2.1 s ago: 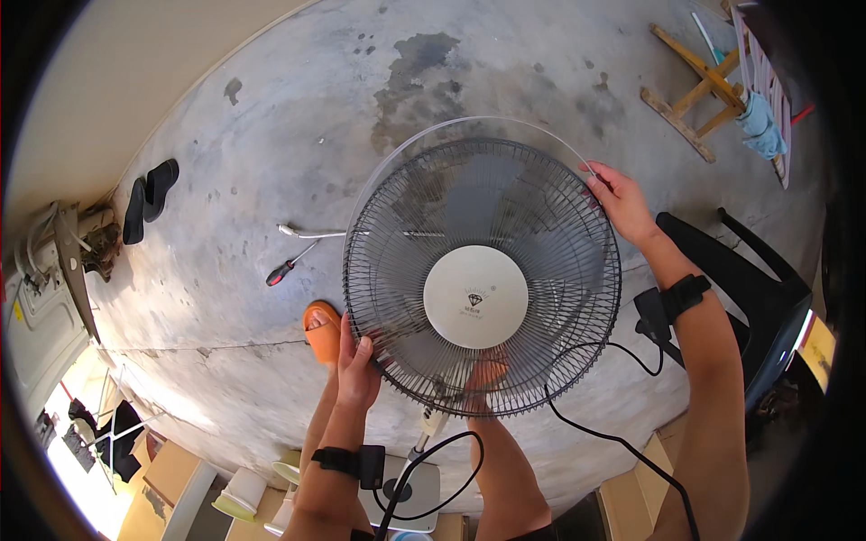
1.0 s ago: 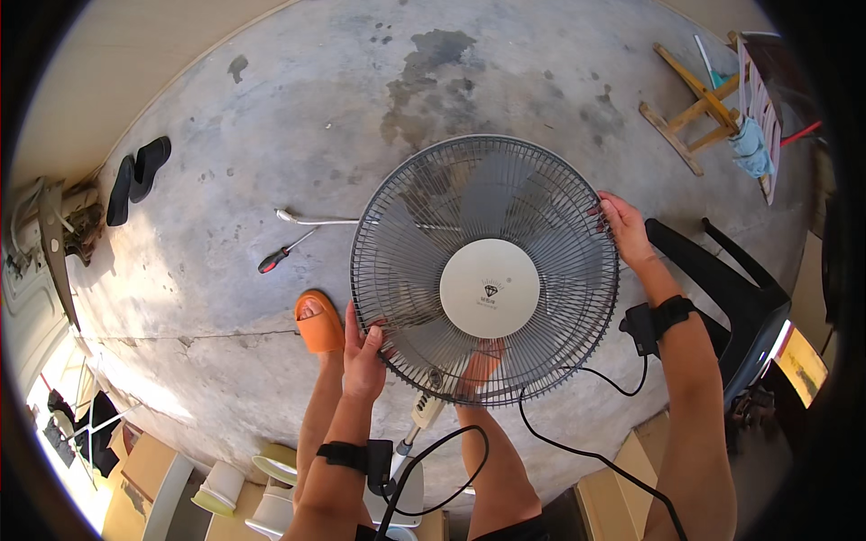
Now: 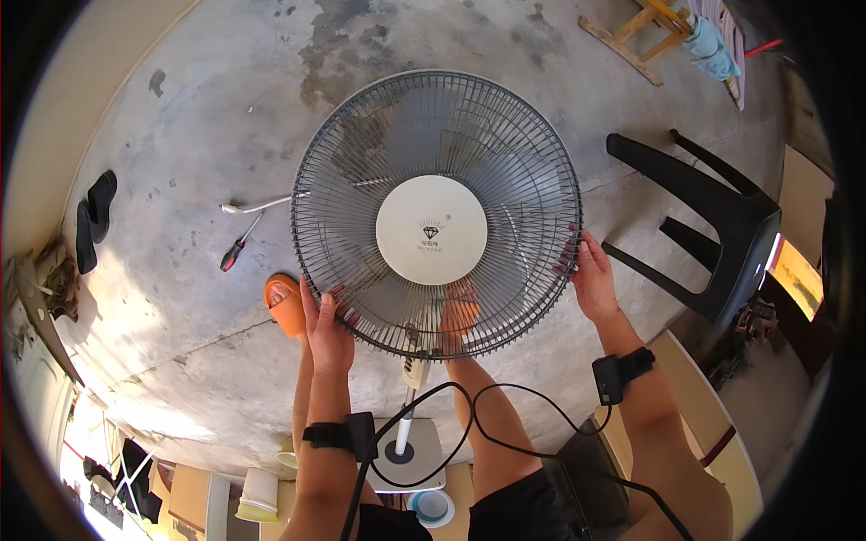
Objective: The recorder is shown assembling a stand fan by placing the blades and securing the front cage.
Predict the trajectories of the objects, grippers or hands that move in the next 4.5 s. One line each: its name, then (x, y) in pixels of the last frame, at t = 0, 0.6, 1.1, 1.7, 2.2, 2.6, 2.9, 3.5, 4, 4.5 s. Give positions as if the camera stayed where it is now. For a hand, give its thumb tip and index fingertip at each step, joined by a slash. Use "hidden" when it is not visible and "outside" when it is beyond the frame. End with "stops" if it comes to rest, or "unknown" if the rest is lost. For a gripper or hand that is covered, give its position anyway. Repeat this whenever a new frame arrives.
stand fan with round wire cage: (432, 230) (426, 227) (427, 221) (426, 216) (431, 214) (433, 209) (437, 210) (437, 208) (436, 206) (450, 208)
thin gray cage retaining ring: (436, 70) (451, 71) (449, 71) (439, 70) (440, 72) (436, 71) (439, 72) (448, 353) (438, 355) (441, 355)
right hand: (582, 243)/(572, 229) (577, 246)/(569, 232) (569, 268)/(568, 241) (544, 310)/(549, 280) (522, 329)/(528, 321) (512, 334)/(513, 329) (503, 337)/(500, 334) (478, 347)/(469, 332) (454, 353)/(456, 344) (438, 354)/(453, 342)

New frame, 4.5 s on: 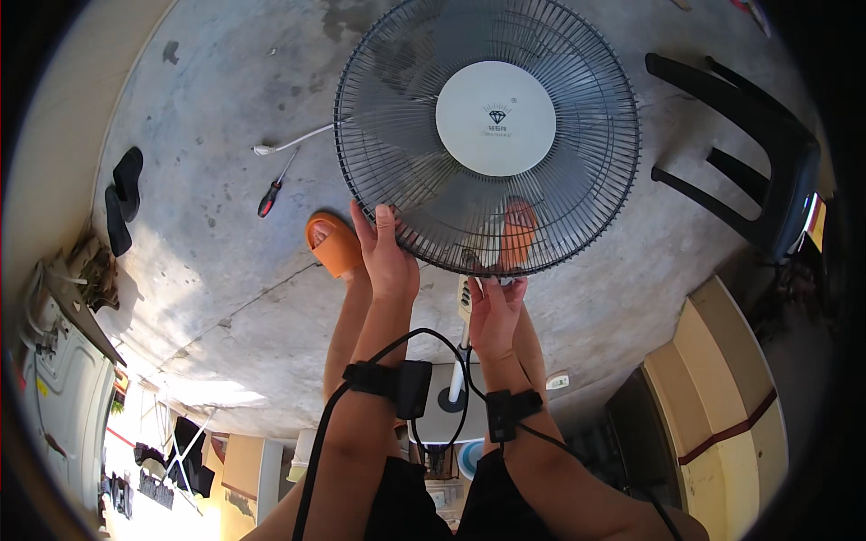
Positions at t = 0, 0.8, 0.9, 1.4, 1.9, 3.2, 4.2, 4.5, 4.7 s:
stand fan with round wire cage: (495, 119) (523, 128) (525, 126) (526, 124) (533, 128) (468, 121) (482, 128) stops
thin gray cage retaining ring: (498, 279) (513, 276) (515, 275) (516, 278) (517, 279) (493, 276) stops
left hand: (379, 208)/(361, 203) (402, 240)/(407, 226) (407, 245)/(411, 231) (406, 244)/(425, 236) (412, 249)/(418, 244) (387, 223)/(378, 224) (381, 214)/(365, 210) stops
right hand: (495, 279)/(510, 265) (505, 279)/(519, 263) (506, 277)/(518, 264) (502, 279)/(515, 263) (507, 280)/(517, 267) (615, 151)/(630, 141) (620, 182)/(630, 173) stops

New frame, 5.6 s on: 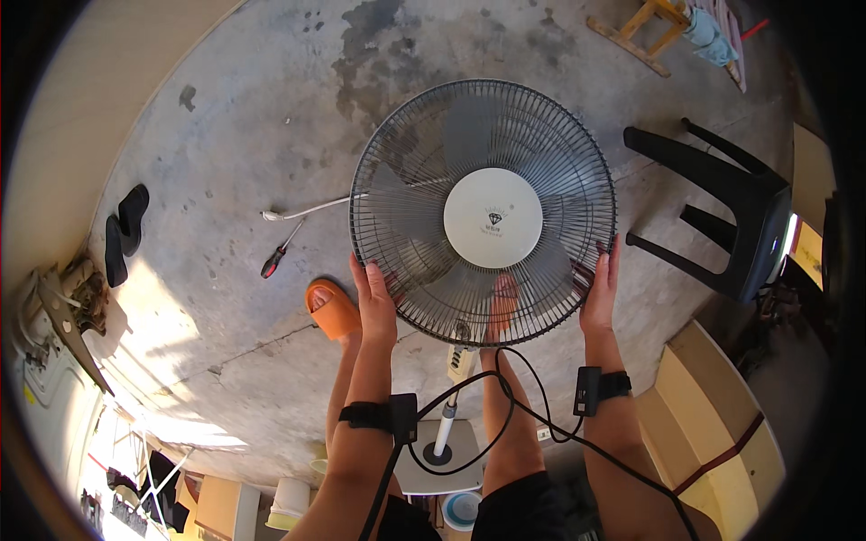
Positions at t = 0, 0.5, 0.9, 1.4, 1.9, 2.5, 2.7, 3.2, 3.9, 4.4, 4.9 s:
stand fan with round wire cage: (492, 218) (496, 218) (497, 218) (497, 217) (490, 215) (482, 215) (488, 213) (483, 214) stops
thin gray cage retaining ring: (484, 346) (489, 346) (490, 346) (492, 346) (478, 345) (470, 344) (472, 345) (472, 346) (471, 336) (463, 324) (477, 329)
left hand: (368, 266)/(357, 256) (382, 276)/(362, 268) (361, 269)/(364, 259) (360, 259)/(369, 249) (367, 249)/(352, 241) (361, 249)/(350, 241) (361, 246)/(350, 241) (359, 244)/(349, 240) (363, 227)/(360, 222) (373, 219)/(362, 214) (386, 244)/(393, 242)
right hand: (612, 252)/(614, 237) (617, 245)/(617, 228) (613, 249)/(619, 230) (624, 250)/(613, 233) (620, 246)/(599, 229) (605, 255)/(599, 254) (599, 272)/(599, 258) (576, 304)/(577, 286) (551, 306)/(556, 292) (541, 285)/(558, 282) (544, 288)/(562, 282)

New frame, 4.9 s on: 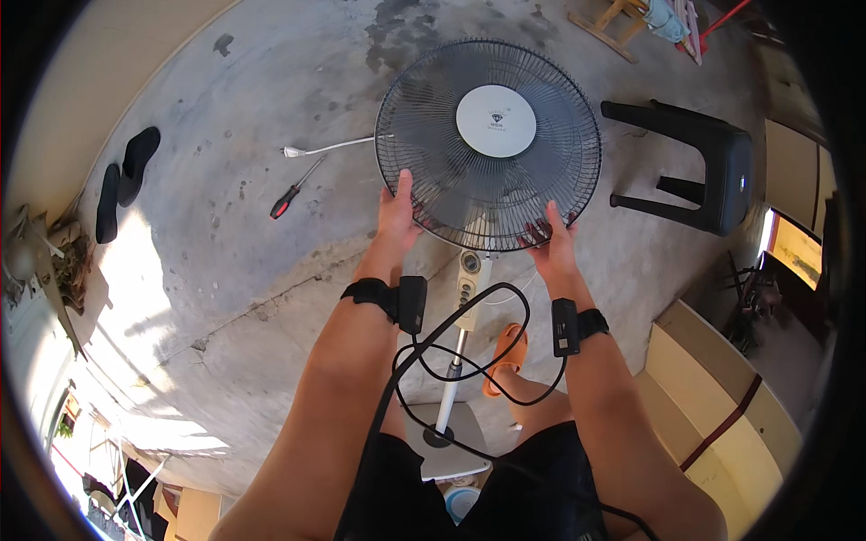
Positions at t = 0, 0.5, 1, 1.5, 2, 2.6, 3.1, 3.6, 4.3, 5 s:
stand fan with round wire cage: (495, 123) (510, 118) (515, 113) (522, 111) (522, 106) (524, 106) (538, 122) stops
thin gray cage retaining ring: (490, 253) (499, 243) (501, 239) (507, 232) (498, 227) (497, 225) (507, 231) stops
red and black screwdriver: (294, 192) (294, 192) (292, 178) (346, 201) (467, 271) (476, 263) (472, 251) (467, 245) (467, 250) (467, 253)
left hand: (404, 171)/(406, 178) (403, 171)/(409, 168) (298, 190)/(276, 173) (338, 212)/(336, 196) (445, 281)/(458, 259) (453, 270)/(471, 253) (449, 256)/(468, 239) (445, 249)/(461, 233) (452, 249)/(449, 237) (445, 260)/(446, 248)
right hand: (549, 204)/(561, 211) (556, 194)/(549, 196) (572, 191)/(558, 191) (571, 186)/(550, 181) (566, 183)/(542, 182) (567, 183)/(541, 182) (553, 214)/(532, 211) (520, 236)/(514, 238) stops

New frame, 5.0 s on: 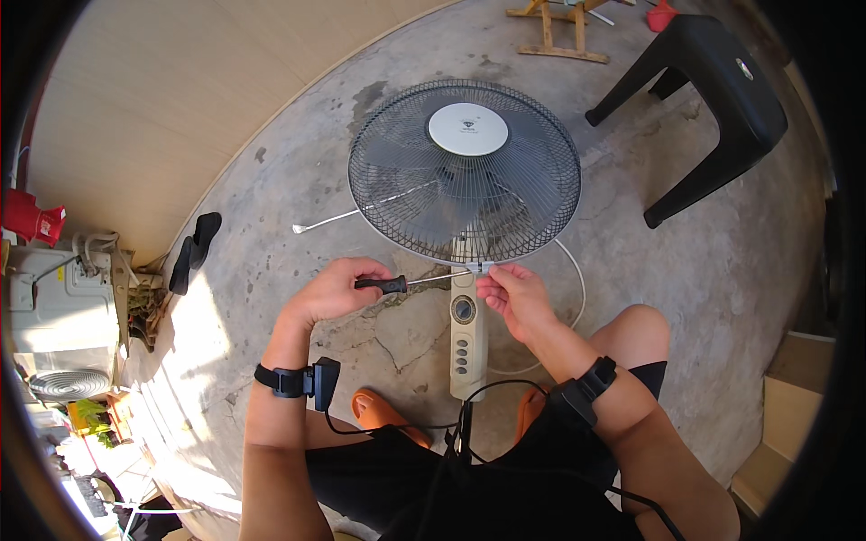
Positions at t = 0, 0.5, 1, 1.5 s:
left hand: (377, 290)/(387, 282) (374, 275)/(380, 259) (377, 266)/(381, 264) (371, 245)/(383, 246)

